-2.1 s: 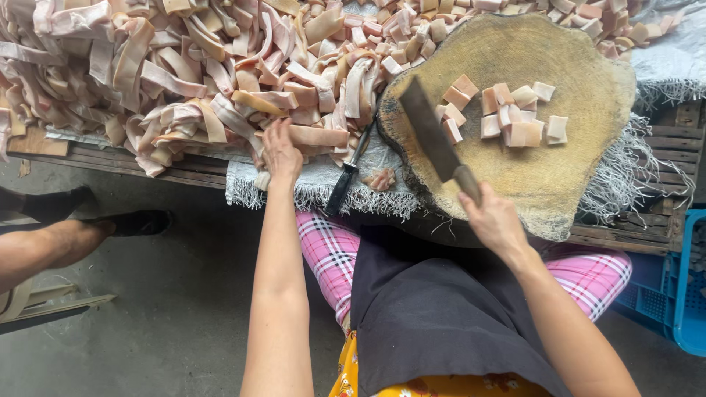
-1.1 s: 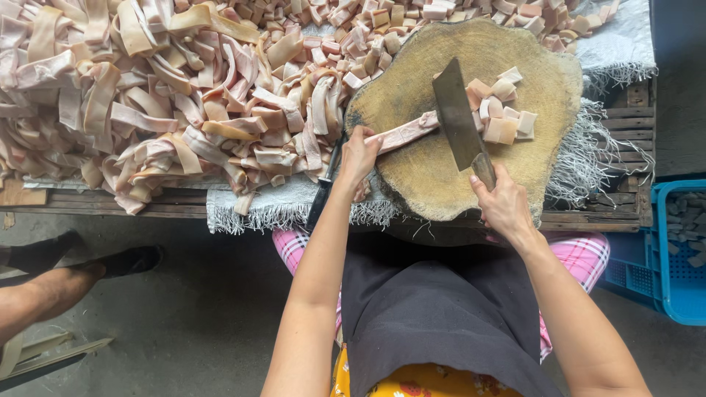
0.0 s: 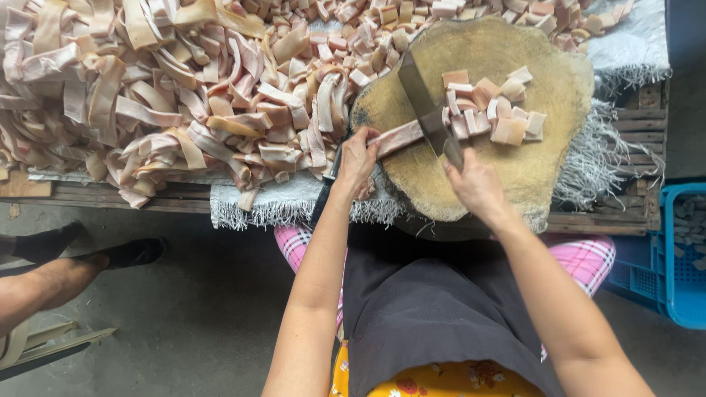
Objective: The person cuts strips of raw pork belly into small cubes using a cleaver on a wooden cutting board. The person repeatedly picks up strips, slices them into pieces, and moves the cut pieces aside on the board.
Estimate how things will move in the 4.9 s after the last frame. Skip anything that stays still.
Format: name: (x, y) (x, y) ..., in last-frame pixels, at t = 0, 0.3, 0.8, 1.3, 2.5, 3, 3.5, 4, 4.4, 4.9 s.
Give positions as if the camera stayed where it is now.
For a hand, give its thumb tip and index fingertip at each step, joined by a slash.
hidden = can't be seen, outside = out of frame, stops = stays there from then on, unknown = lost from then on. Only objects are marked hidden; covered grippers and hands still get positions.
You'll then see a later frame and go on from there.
cleaver with wooden handle: (427, 110) (470, 66) (450, 71) (428, 96) (428, 129) (474, 110) (475, 112) (461, 86) (424, 102) (424, 91)
pork belly strip: (325, 101) (325, 101) (325, 101) (325, 101) (325, 101) (317, 98) (390, 88) (408, 129) (400, 137) (415, 132)
small heap of pork cubes: (494, 108) (494, 108) (494, 108) (494, 108) (494, 108) (519, 96) (508, 105) stops
left hand: (376, 139)/(375, 133) (383, 137)/(382, 129) (387, 136)/(386, 127) (390, 131)/(389, 126) (334, 125)/(319, 101) (312, 117)/(318, 115) (375, 122)/(383, 95) (390, 142)/(380, 121) (378, 137)/(377, 135) (392, 136)/(390, 133)
right hand: (447, 159)/(461, 161) (464, 140)/(477, 138) (461, 149)/(471, 150) (448, 158)/(459, 158) (454, 184)/(469, 180) (484, 165)/(502, 167) (482, 170)/(501, 170) (477, 158)/(489, 152) (448, 157)/(463, 157) (442, 154)/(459, 149)

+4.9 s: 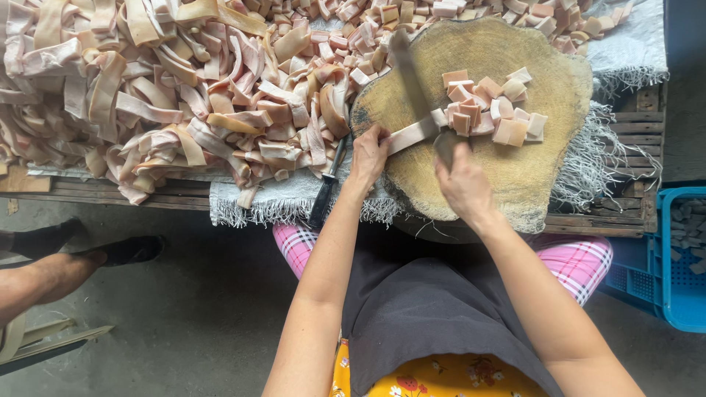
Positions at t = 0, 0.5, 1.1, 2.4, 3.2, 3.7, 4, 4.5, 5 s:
cleaver with wooden handle: (419, 94) (434, 72) (411, 79) (470, 116) (457, 65) (443, 95) (449, 68) (463, 66) (439, 79)
pork belly strip: (332, 109) (332, 109) (332, 109) (325, 124) (404, 135) (397, 139) (404, 137) (410, 136) (413, 136)
small heap of pork cubes: (494, 108) (494, 108) (494, 108) (514, 104) (495, 106) stops
left hand: (388, 138)/(386, 135) (396, 138)/(391, 136) (380, 139)/(376, 128) (326, 129)/(323, 118) (377, 141)/(370, 137) (376, 142)/(371, 136) (384, 142)/(380, 136) (393, 139)/(390, 134) (396, 139)/(396, 132)
right hand: (437, 156)/(454, 151) (442, 154)/(459, 150) (432, 164)/(446, 162) (480, 174)/(499, 170) (466, 147)/(483, 138) (460, 155)/(473, 155) (451, 148)/(466, 147) (456, 146)/(470, 143) (454, 158)/(467, 156)

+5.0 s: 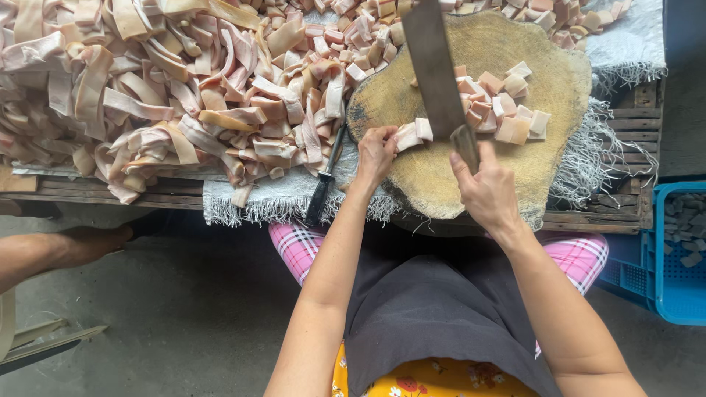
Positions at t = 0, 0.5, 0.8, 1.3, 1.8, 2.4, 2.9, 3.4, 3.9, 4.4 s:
cleaver with wooden handle: (438, 77) (416, 111) (412, 96) (455, 118) (462, 109) (457, 112) (424, 82) (455, 63) (457, 64) (434, 78)
pork belly strip: (410, 135) (403, 140) (396, 142) hidden hidden hidden hidden hidden hidden hidden
pork belly strip: (334, 95) (334, 95) (334, 95) (332, 91) (300, 98) (398, 130) (394, 134) stops
small heap of pork cubes: (499, 106) (499, 106) (499, 106) (490, 91) (497, 102) stops
left hand: (394, 137)/(393, 130) (395, 138)/(393, 130) (338, 140)/(334, 130) (339, 108)/(323, 97) (304, 98)/(303, 94) (365, 144)/(360, 134) (359, 144)/(356, 136) (366, 142)/(364, 135) (370, 142)/(368, 133) (375, 142)/(372, 133)
right hand: (452, 158)/(465, 156) (439, 166)/(451, 168) (433, 173)/(446, 170) (467, 174)/(481, 178) (472, 169)/(487, 172) (467, 171)/(482, 170) (444, 151)/(462, 146) (452, 148)/(469, 142) (459, 148)/(475, 143) (451, 155)/(467, 150)

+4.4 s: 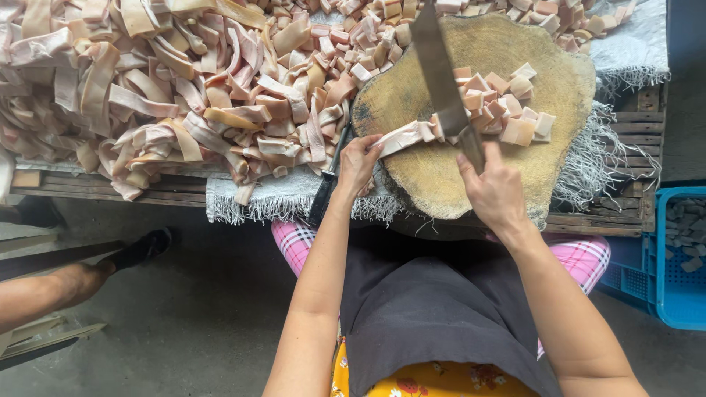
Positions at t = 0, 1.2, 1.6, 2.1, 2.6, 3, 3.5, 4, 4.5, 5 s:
cleaver with wooden handle: (441, 82) (436, 82) (409, 121) (408, 111) (463, 119) (467, 114) (462, 100) (420, 108) (415, 111) (453, 69)
pork belly strip: (402, 138) (415, 142) (412, 144) (399, 147) hidden hidden hidden hidden hidden hidden
pork belly strip: (314, 133) (314, 133) (314, 133) (314, 133) (316, 116) (340, 120) (408, 139) (391, 149) (394, 142) (403, 141)
left hand: (380, 145)/(378, 136) (396, 142)/(396, 137) (395, 143)/(391, 134) (315, 152)/(305, 143) (322, 140)/(305, 125) (360, 139)/(351, 112) (388, 160)/(375, 131) (365, 161)/(362, 159) (373, 151)/(370, 146) (384, 149)/(380, 144)
right hand: (457, 159)/(473, 154) (453, 166)/(468, 164) (431, 180)/(449, 176) (435, 183)/(450, 179) (480, 177)/(499, 174) (480, 176)/(500, 173) (476, 164)/(489, 164) (444, 169)/(460, 167) (439, 165)/(457, 161) (455, 152)/(473, 145)

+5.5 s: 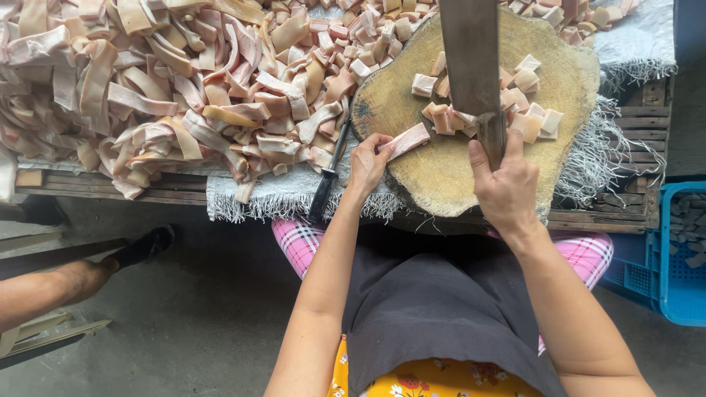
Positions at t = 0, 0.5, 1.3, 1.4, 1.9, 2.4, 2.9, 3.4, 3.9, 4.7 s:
cleaver with wooden handle: (473, 66) (440, 83) (436, 115) (424, 131) (401, 112) (459, 63) (419, 116) (416, 97) (435, 88) (460, 125)
pork belly strip: (404, 141) (417, 134) (408, 144) (408, 143) (407, 142) (402, 140) (408, 138) (411, 138) (411, 138) hidden
small heap of pork cubes: (512, 101) (512, 101) (512, 101) (512, 101) (512, 101) (512, 101) (512, 101) (512, 101) (512, 101) (494, 101)
left hand: (392, 145)/(388, 140) (396, 145)/(395, 140) (398, 149)/(394, 140) (393, 149)/(392, 140) (391, 147)/(393, 141) (392, 144)/(388, 137) (396, 141)/(391, 138) (388, 134)/(388, 127) (373, 142)/(369, 128) (313, 132)/(307, 126)
right hand: (469, 149)/(486, 144) (460, 159)/(475, 158) (460, 184)/(474, 177) (452, 192)/(467, 184) (433, 166)/(448, 156) (471, 149)/(488, 145) (444, 174)/(457, 171) (443, 169)/(462, 162) (450, 171)/(463, 168) (477, 183)/(495, 183)

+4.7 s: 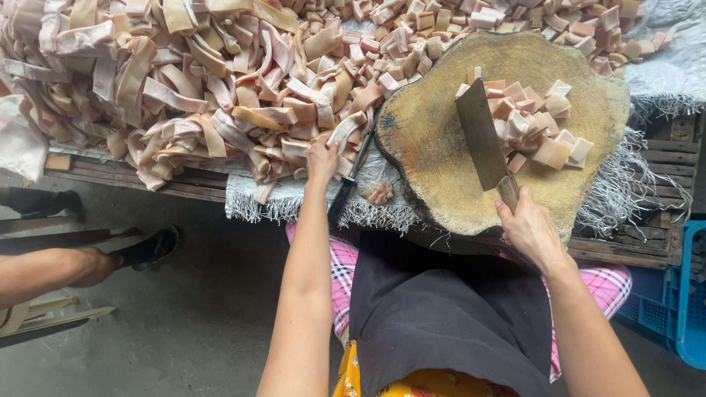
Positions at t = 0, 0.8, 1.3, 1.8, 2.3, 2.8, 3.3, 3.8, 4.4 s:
cleaver with wooden handle: (484, 143) (489, 81) (465, 105) (450, 131) (435, 144) (490, 96) (417, 106) (419, 138) (480, 139)
pork belly strip: (345, 130) (430, 154) (422, 155) (424, 156) (427, 159) (428, 157) (421, 158) hidden hidden
left hand: (336, 140)/(330, 134) (408, 156)/(400, 153) (407, 155)/(401, 151) (413, 153)/(409, 149) (416, 151)/(412, 148) (397, 148)/(395, 137) (418, 153)/(413, 147) (332, 170)/(329, 163) (341, 144)/(330, 142)
right hand: (499, 201)/(516, 202) (497, 178)/(511, 170) (481, 176)/(497, 173) (470, 185)/(487, 182) (455, 194)/(473, 190) (476, 182)/(491, 179) (439, 162)/(452, 160) (446, 196)/(462, 195) (494, 195)/(514, 193)

